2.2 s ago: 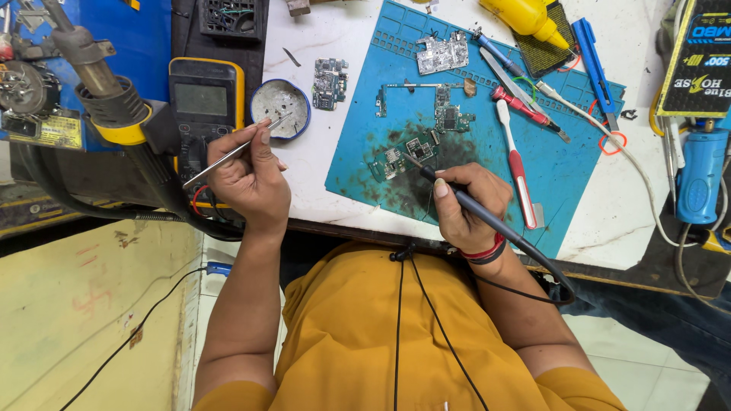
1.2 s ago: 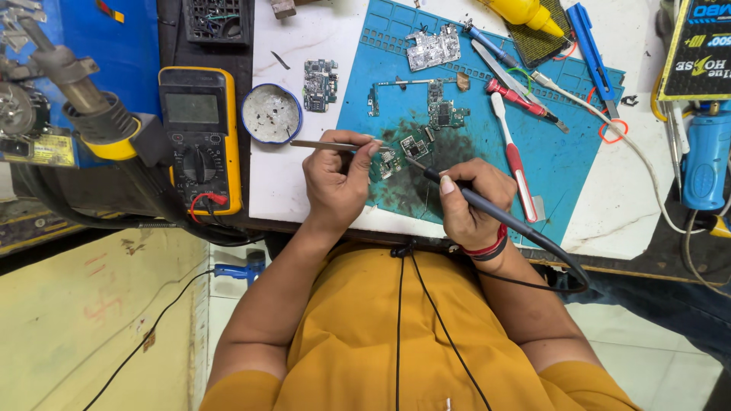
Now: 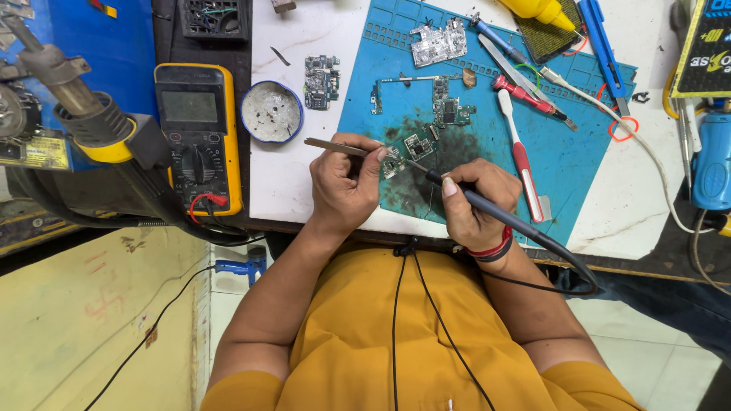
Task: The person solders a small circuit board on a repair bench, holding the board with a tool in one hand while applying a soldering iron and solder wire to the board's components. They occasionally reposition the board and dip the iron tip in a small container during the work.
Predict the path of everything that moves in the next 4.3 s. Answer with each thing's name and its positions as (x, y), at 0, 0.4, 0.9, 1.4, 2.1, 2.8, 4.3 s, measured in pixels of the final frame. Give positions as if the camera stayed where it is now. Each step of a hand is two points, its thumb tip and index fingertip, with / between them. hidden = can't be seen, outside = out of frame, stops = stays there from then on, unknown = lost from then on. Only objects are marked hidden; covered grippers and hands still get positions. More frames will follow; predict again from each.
metal tweezers: (348, 150) (351, 151) (355, 153) (354, 152) (340, 150) (372, 171) (342, 155)
soldering iron with dark grey handle: (482, 203) (480, 205) (480, 208) (480, 207) (464, 206) (478, 200) (489, 204)
left hand: (384, 148)/(377, 148) (386, 150)/(378, 148) (389, 152)/(382, 150) (388, 152)/(379, 150) (369, 149)/(362, 145) (400, 171)/(391, 165) (376, 153)/(367, 148)
right hand: (448, 179)/(452, 181) (444, 179)/(448, 182) (444, 178)/(448, 183) (443, 178)/(447, 183) (431, 174)/(440, 158) (434, 179)/(457, 155) (450, 175)/(455, 166)

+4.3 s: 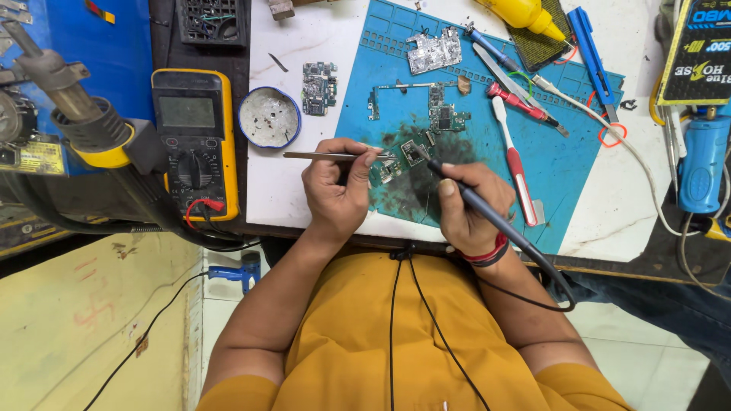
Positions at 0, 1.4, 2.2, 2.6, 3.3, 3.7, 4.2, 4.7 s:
soldering iron with dark grey handle: (481, 205) (471, 210) stops
right hand: (443, 176)/(448, 168) (434, 185)/(437, 184) stops

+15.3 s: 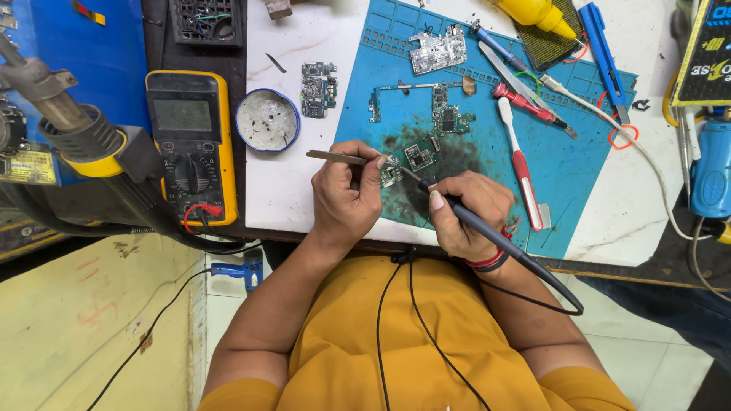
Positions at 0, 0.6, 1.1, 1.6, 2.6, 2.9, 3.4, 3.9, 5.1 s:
soldering iron with dark grey handle: (472, 219) (473, 219) (481, 217) (431, 198) (487, 215) (482, 213) (453, 215) (480, 225) (473, 224)
right hand: (434, 190)/(440, 190) (435, 190)/(440, 191) (443, 178)/(444, 169) (417, 180)/(421, 151) (446, 185)/(451, 175) (442, 180)/(442, 174) (419, 190)/(436, 162) (432, 189)/(441, 187) (428, 191)/(437, 191)

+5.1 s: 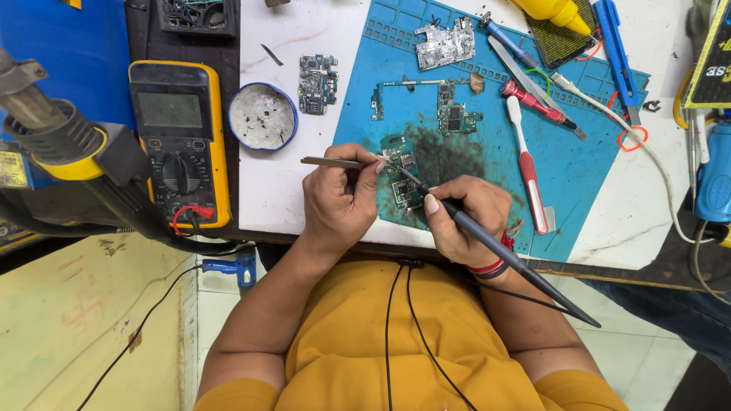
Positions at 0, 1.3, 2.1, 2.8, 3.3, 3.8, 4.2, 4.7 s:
right hand: (430, 195)/(439, 195) (428, 194)/(436, 195) (428, 194)/(437, 194) (429, 193)/(437, 193) (427, 193)/(435, 194) (427, 194)/(435, 194) (448, 195)/(463, 181) (436, 194)/(442, 195)

